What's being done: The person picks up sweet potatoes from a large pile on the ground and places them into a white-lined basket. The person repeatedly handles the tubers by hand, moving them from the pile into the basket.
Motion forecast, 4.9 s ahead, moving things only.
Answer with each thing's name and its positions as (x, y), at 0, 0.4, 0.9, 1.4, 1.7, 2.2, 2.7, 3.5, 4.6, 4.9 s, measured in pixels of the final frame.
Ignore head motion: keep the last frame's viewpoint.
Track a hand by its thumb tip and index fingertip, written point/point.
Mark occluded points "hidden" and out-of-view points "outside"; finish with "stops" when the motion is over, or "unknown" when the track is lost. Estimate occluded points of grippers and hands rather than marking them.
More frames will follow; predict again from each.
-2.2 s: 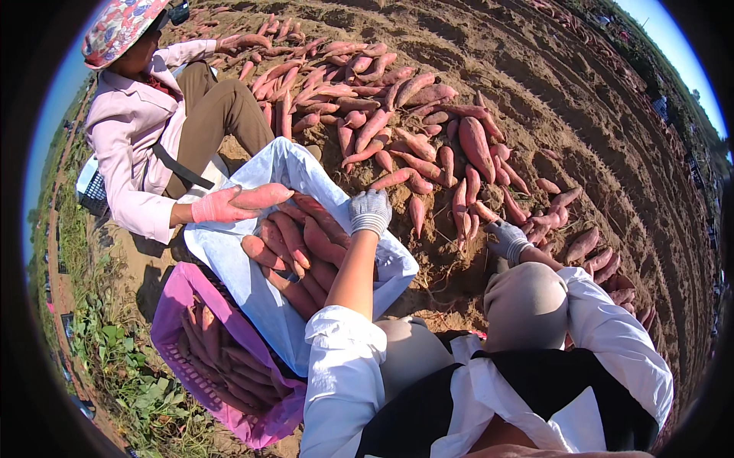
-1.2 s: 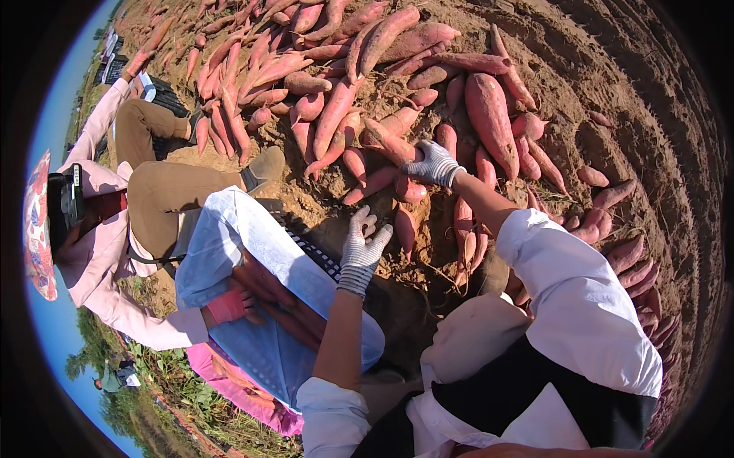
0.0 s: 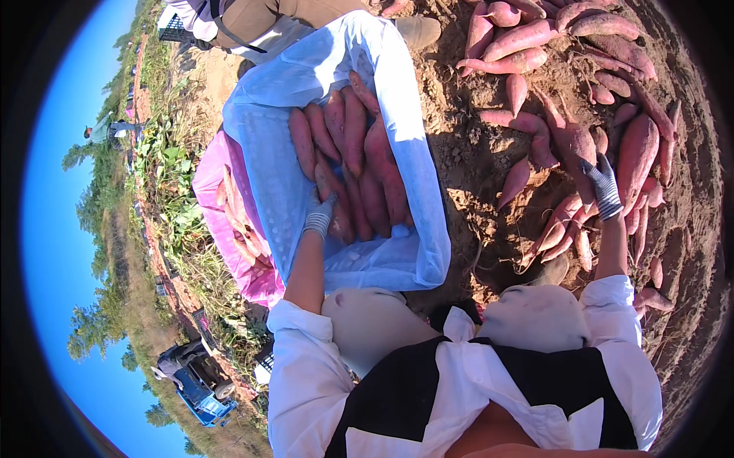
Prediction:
tapered pink sweet potato: (333, 195) (315, 188) (315, 188) (315, 188) hidden hidden hidden hidden hidden hidden
plump pink sweet potato with a thin tail: (577, 155) (526, 155) (319, 183) (306, 181) (337, 178) (347, 176) hidden hidden hidden hidden
long dusty sweet potato: (579, 11) (579, 11) (579, 11) (579, 11) (579, 11) (579, 11) (579, 11) (585, 141) (403, 131) (398, 118)
left hand: (335, 189)/(321, 180) (311, 156)/(301, 152) (314, 173)/(295, 155) (323, 197)/(299, 168) (344, 223)/(357, 206) (360, 210)/(353, 186) (342, 204)/(334, 183) (525, 169)/(558, 122) (389, 140)/(401, 129) (390, 133)/(409, 117)
right hand: (583, 161)/(588, 150) (539, 168)/(531, 149) (445, 184)/(444, 159) (505, 197)/(504, 189) (504, 200)/(507, 189) (513, 159)/(517, 153) (571, 35)/(577, 32) (576, 184)/(584, 179) (625, 68)/(641, 54) (617, 73)/(640, 67)

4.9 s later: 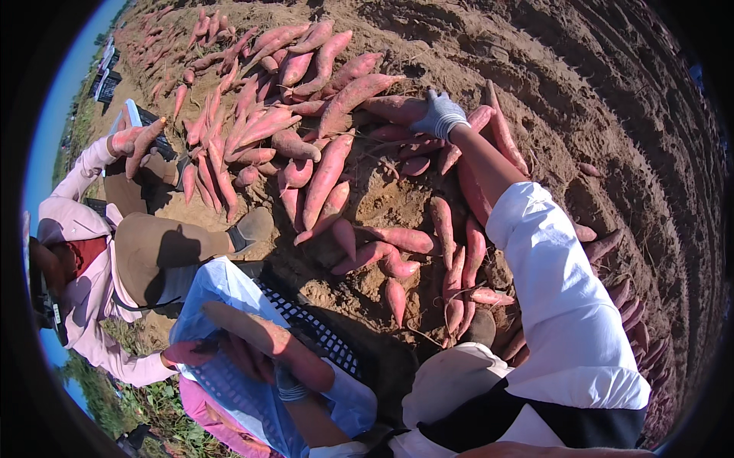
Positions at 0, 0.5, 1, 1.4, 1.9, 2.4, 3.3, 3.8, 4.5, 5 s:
long dusty sweet potato: (271, 343) (315, 318) (339, 340) outside (292, 438) (240, 424) (276, 385) (277, 371) (270, 390) (282, 399)
large thick dirt-patched sweet potato: (399, 110) (458, 280) (502, 371) (386, 411) (416, 369) (410, 394) (413, 391) (393, 399) (378, 403) (352, 411)
left hand: (273, 358)/(280, 330) (320, 331)/(318, 299) (321, 348)/(311, 315) outside/(253, 438) (262, 425)/(262, 397) (233, 415)/(232, 386) (271, 380)/(260, 372) (302, 370)/(273, 363) (280, 378)/(264, 370) (330, 440)/(331, 407)
right hand: (414, 130)/(432, 95) (464, 272)/(448, 253) (556, 384)/(496, 378) (375, 456)/(357, 420) (427, 400)/(408, 371) (399, 430)/(391, 400) (397, 431)/(393, 380) (372, 429)/(367, 391) (360, 430)/(356, 399) (347, 447)/(344, 399)

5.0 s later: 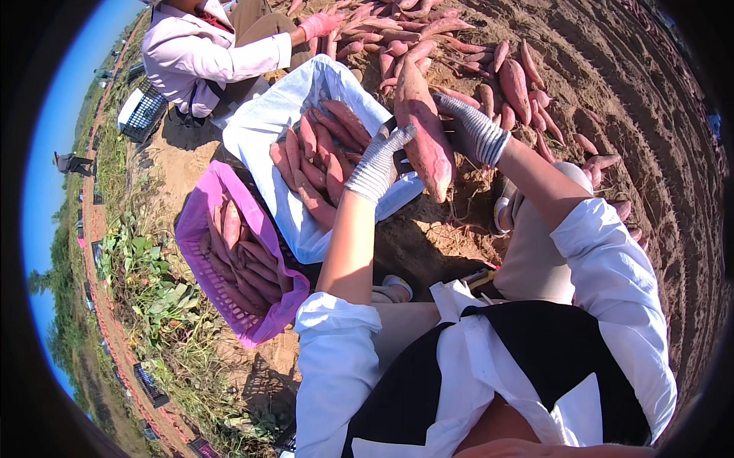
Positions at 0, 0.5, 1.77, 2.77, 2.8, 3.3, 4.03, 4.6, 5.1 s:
large thick dirt-patched sweet potato: (423, 128) (352, 142) (417, 135) (440, 159) stops
long pointed pink sweet potato: (459, 97) (459, 97) (459, 97) (459, 97) (459, 97) (451, 102) (472, 90) (368, 94) (367, 88)
long smooth pink sweet potato: (420, 52) (420, 52) (420, 52) (420, 52) (420, 52) (420, 52) (420, 52) (420, 52) (436, 52)
left hand: (404, 127)/(407, 118) (325, 148)/(340, 133) (411, 121)/(403, 119) (390, 112)/(382, 103) (399, 114)/(392, 104) (410, 131)/(408, 124) (420, 134)/(416, 120) (370, 84)/(374, 86) (356, 80)/(372, 74)
right hand: (436, 93)/(424, 106) (417, 128)/(409, 129) (415, 134)/(412, 146) (478, 124)/(479, 116) (478, 116)/(480, 112) (457, 117)/(463, 103) (485, 77)/(465, 81) (401, 79)/(401, 73) (419, 76)/(428, 62)

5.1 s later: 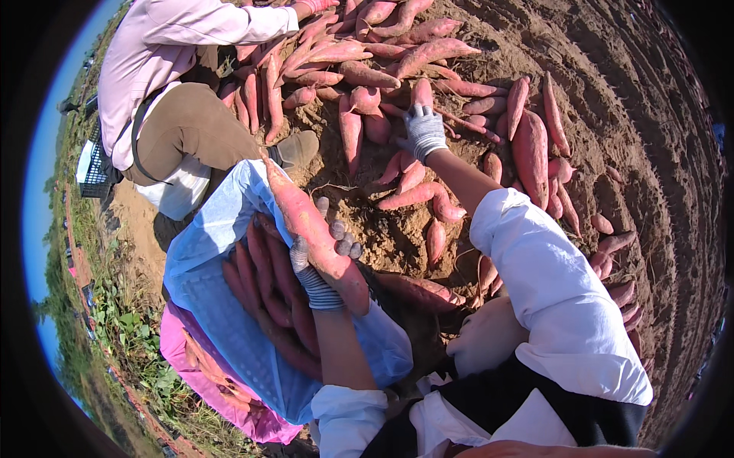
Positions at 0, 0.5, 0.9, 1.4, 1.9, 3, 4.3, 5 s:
long pointed pink sweet potato: (317, 235) (317, 235) (385, 211) (333, 213) (305, 216) (308, 206) (321, 214) (333, 274)
long smooth pink sweet potato: (422, 105) (446, 163) (414, 199) (299, 235) (273, 229) (279, 213) (284, 235) (268, 288)
large rough pointed sweet potato: (430, 54) (430, 54) (430, 54) (430, 54) (428, 52) (414, 31) (415, 120) (532, 267)
slender curved sweet potato: (391, 168) (391, 168) (391, 168) (391, 168) (391, 168) (391, 168) (414, 152) (494, 270)
left hand: (296, 239)/(321, 201) (300, 245)/(329, 210) (391, 223)/(383, 201) (306, 225)/(295, 203) (276, 173)/(246, 175) (271, 171)/(240, 179) (317, 226)/(300, 207) (206, 312)/(212, 256)
right hand: (397, 141)/(410, 116) (457, 173)/(444, 175) (433, 223)/(416, 208) (426, 114)/(427, 110) (423, 51)/(414, 67) (417, 75)/(422, 53) (423, 152)/(431, 141) (546, 257)/(523, 249)

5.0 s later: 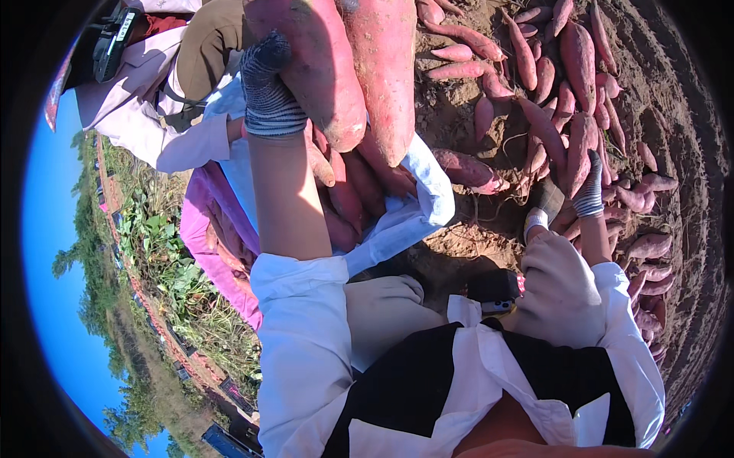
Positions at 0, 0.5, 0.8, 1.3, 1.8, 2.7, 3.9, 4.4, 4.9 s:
long pointed pink sweet potato: (383, 63) (331, 200) (348, 165) (360, 179) (374, 161) hidden hidden hidden hidden
long smooth pink sweet potato: (315, 63) (302, 193) (364, 183) hidden hidden hidden hidden hidden hidden
large rough pointed sweet potato: (581, 151) (681, 231) (702, 247) (656, 211) (652, 213) (476, 246) (340, 242) (297, 216) (321, 203)
slender curved sweet potato: (545, 132) (650, 184) (650, 150) (586, 139) (589, 147) (461, 183) hidden (359, 177) (359, 177)
left hand: (244, 74)/(268, 34) (290, 192)/(295, 167) (343, 156)/(337, 140) (352, 155)/(364, 150) (409, 187)/(394, 154) (424, 191)/(422, 152) (352, 201)/(343, 173) (300, 194)/(294, 183) (339, 197)/(307, 177)
right hand: (595, 151)/(572, 145) (686, 234)/(675, 206) (698, 242)/(688, 195) (688, 209)/(660, 177) (687, 216)/(662, 181) (544, 233)/(523, 199) (444, 232)/(447, 205) (465, 238)/(466, 214) (540, 216)/(535, 191)

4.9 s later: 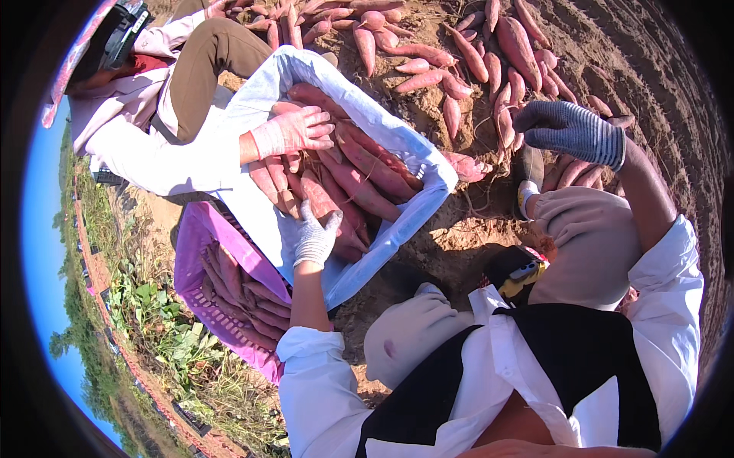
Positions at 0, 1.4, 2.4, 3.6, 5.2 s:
pink sweet potato with a hooked tip: (413, 66) (413, 66) (376, 50) (422, 79) (329, 118)
dusty club-shaped sweet potato: hidden (378, 2) (378, 2) (409, 28) (537, 98)
left hand: (339, 211)/(304, 200) (415, 99)/(410, 87) (396, 94)/(393, 84) (408, 106)/(387, 80) (367, 164)/(345, 150)
right hand: (530, 143)/(519, 130) (427, 101)/(431, 99) (385, 77)/(383, 71) (444, 36)/(440, 44) (545, 90)/(534, 71)

